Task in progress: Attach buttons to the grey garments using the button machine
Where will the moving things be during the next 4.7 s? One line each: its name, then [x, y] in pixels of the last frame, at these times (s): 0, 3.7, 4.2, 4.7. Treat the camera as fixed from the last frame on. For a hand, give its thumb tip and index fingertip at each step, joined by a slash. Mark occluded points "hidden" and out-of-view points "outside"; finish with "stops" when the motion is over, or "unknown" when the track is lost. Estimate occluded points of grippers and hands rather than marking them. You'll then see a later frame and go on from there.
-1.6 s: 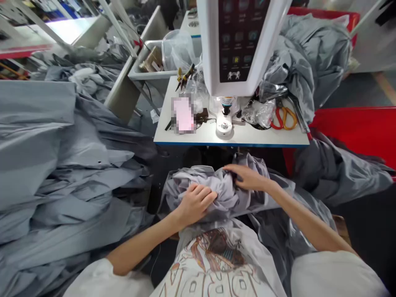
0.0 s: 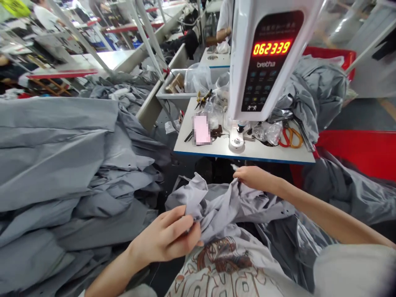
grey garment: [215, 206] [296, 225] [294, 223] [286, 202]
left hand: [193, 231]/[196, 230] [294, 267]/[301, 257] [292, 270]/[300, 257] [268, 232]/[275, 231]

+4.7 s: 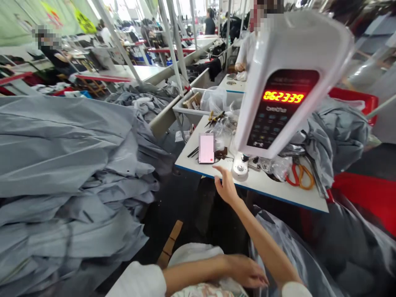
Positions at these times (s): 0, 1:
left hand: [261, 288]/[269, 289] [210, 235]/[217, 236]

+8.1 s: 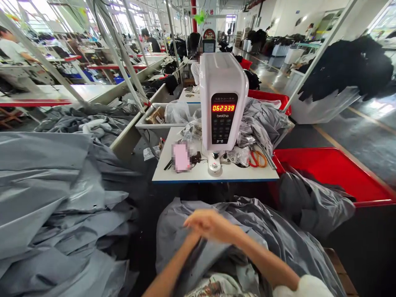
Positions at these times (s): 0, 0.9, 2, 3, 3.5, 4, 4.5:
grey garment: [238, 235] [228, 229] [226, 235] [227, 237] [223, 236] [216, 232] [216, 227]
left hand: [207, 214]/[212, 221] [213, 223]/[217, 221] [215, 222]/[217, 223] [214, 222]/[216, 223] [213, 228]/[214, 225] [175, 296]/[180, 279] [190, 200]/[192, 204]
right hand: [193, 228]/[182, 232] [242, 145]/[242, 143] [223, 160]/[223, 160] [225, 162]/[224, 157] [219, 211]/[217, 210] [217, 256]/[212, 263] [228, 191]/[225, 190]

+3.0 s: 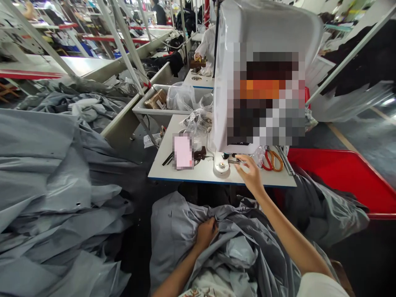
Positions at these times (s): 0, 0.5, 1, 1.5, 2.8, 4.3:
grey garment: [228, 243] [226, 247] [217, 241] [219, 239] [229, 226] [227, 222]
left hand: [215, 225]/[217, 226] [213, 234]/[215, 231] outside/[174, 291] [190, 206]/[193, 209] [218, 163]/[220, 166] [223, 167]/[223, 162]
right hand: [237, 164]/[236, 157] [224, 220]/[221, 218] [217, 271]/[211, 277] [235, 196]/[231, 195] [229, 165]/[228, 169] [232, 165]/[230, 165]

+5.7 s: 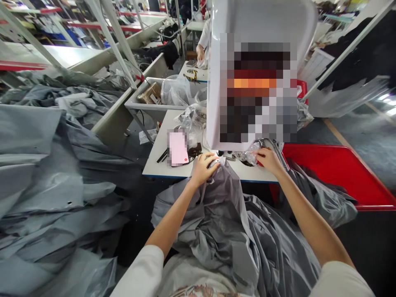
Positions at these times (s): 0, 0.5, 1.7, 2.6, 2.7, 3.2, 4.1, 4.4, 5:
grey garment: [226, 223] [226, 222] [226, 224] [228, 224] [228, 224] [229, 226] [225, 225] [220, 218] [218, 219]
right hand: [254, 155]/[250, 153] [253, 156]/[253, 155] [249, 152]/[249, 152] [251, 156]/[246, 156] [251, 157]/[247, 157] [252, 156]/[250, 156] [235, 167]/[234, 166] [221, 160]/[220, 160] [218, 160]/[216, 161]

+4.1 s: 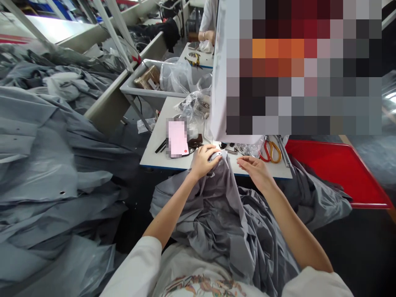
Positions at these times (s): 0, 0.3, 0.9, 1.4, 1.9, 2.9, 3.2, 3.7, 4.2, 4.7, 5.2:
grey garment: [224, 219] [219, 212] [217, 212] [218, 212] [218, 213] [217, 214] [217, 214] [218, 215] [220, 216] [224, 215] [224, 215]
right hand: [238, 161]/[236, 160] [223, 153]/[222, 153] [220, 153]/[217, 154] [221, 160]/[214, 156] [225, 156]/[220, 153] [218, 154]/[219, 154] [218, 154]/[220, 153] [219, 153]/[220, 153] [226, 153]/[225, 149] [271, 123]/[267, 118] [245, 145]/[244, 148]

